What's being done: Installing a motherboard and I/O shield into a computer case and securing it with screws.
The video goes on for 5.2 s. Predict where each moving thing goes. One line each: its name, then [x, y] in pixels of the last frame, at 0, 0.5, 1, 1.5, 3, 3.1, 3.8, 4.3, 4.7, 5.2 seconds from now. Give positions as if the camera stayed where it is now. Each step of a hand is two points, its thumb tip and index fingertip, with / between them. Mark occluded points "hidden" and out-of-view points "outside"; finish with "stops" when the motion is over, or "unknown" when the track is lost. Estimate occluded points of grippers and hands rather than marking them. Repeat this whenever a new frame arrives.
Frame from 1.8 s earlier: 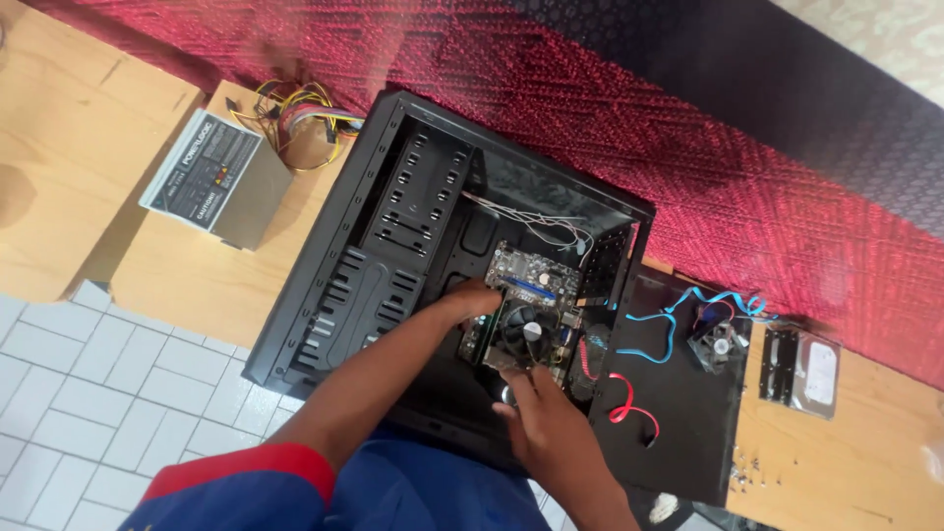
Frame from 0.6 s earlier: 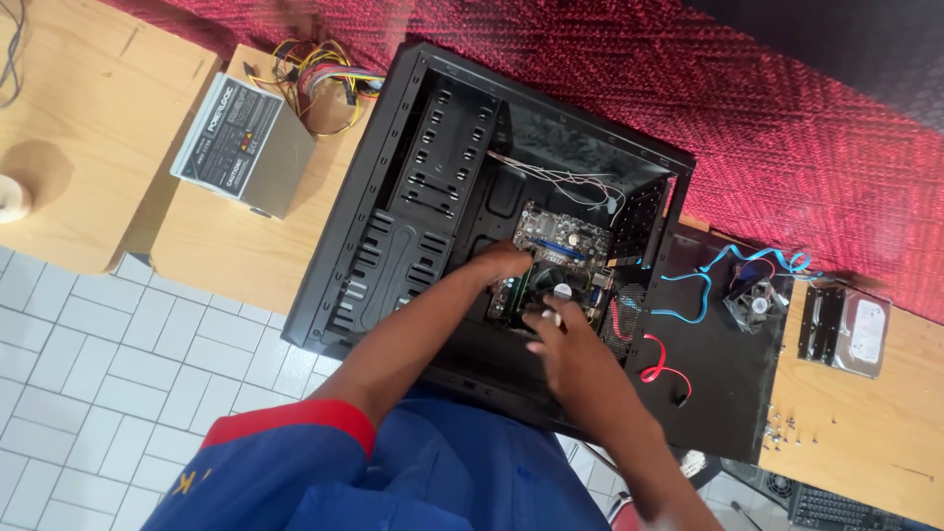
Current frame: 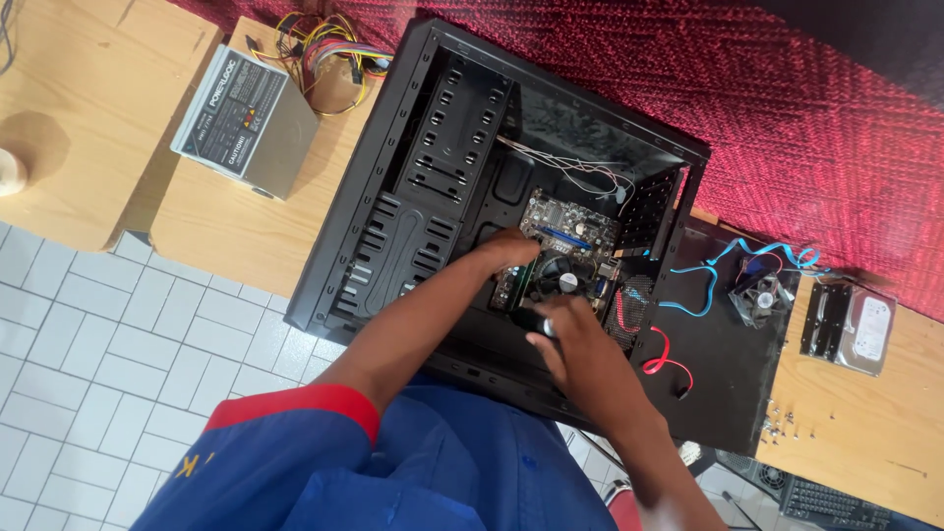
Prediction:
right hand: [528, 337]/[534, 307] [535, 355]/[539, 325] [536, 356]/[532, 324] [521, 338]/[563, 327] [527, 331]/[555, 308] [525, 332]/[546, 300] [524, 322]/[568, 342] [550, 339]/[534, 312] [521, 341]/[548, 317] [541, 336]/[531, 309]

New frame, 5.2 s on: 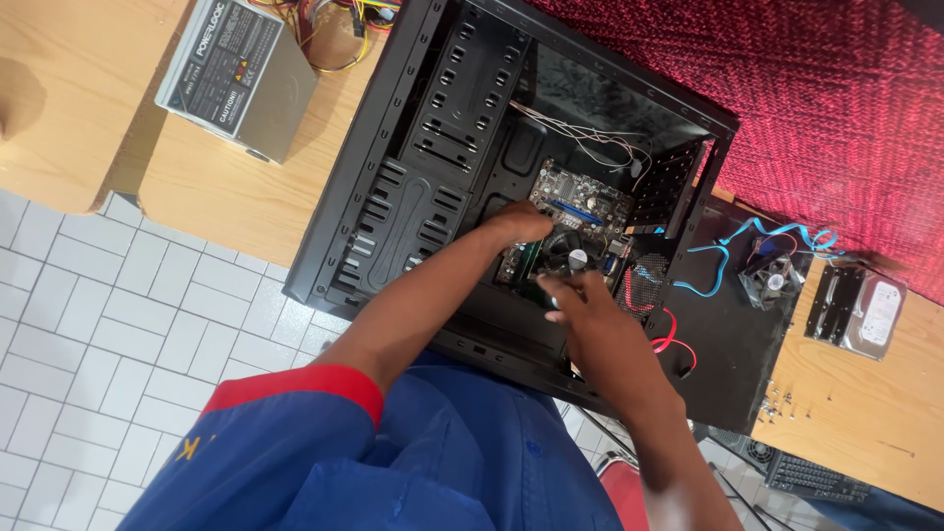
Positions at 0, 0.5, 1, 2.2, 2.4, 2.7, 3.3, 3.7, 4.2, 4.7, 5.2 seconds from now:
green and black screwdriver: [552, 299] [560, 292] [683, 329] [899, 471] [858, 481] [834, 419] [761, 360] [721, 347] [795, 327] [757, 314] [756, 359]
small black case fan: [773, 280] [773, 280] [773, 280] [773, 280] [773, 280] [773, 280] [773, 280] [773, 280] [773, 280] [763, 276] [743, 272]
left hand: [549, 223]/[533, 217] [550, 222]/[533, 217] [506, 250]/[508, 253] [592, 263]/[594, 272] [729, 339]/[736, 323] [778, 384]/[801, 362] [602, 322]/[616, 296] [461, 234]/[467, 217] [402, 252]/[406, 235] [405, 262]/[408, 245] [411, 239]/[415, 226]
right hand: [553, 315]/[543, 286] [541, 322]/[536, 286] [746, 357]/[752, 333] outside [904, 431]/[938, 447] [766, 389]/[791, 363] [759, 348]/[746, 345] [718, 336]/[713, 340] [795, 323]/[802, 317] [752, 320]/[753, 311] [748, 351]/[744, 339]

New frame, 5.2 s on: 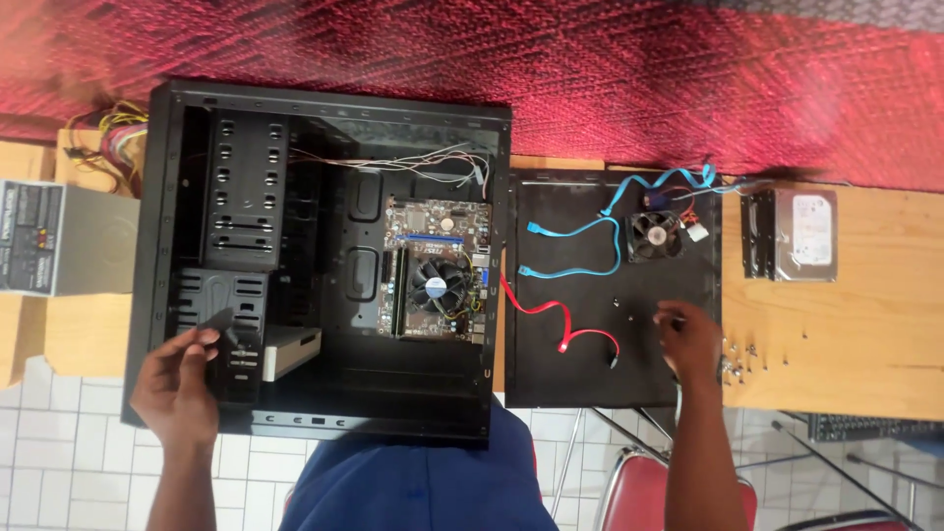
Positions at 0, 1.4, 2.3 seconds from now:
green and black screwdriver: [676, 327] [769, 376] [761, 378]
right hand: [665, 321]/[659, 309] [749, 338]/[748, 331] [743, 376]/[746, 367]

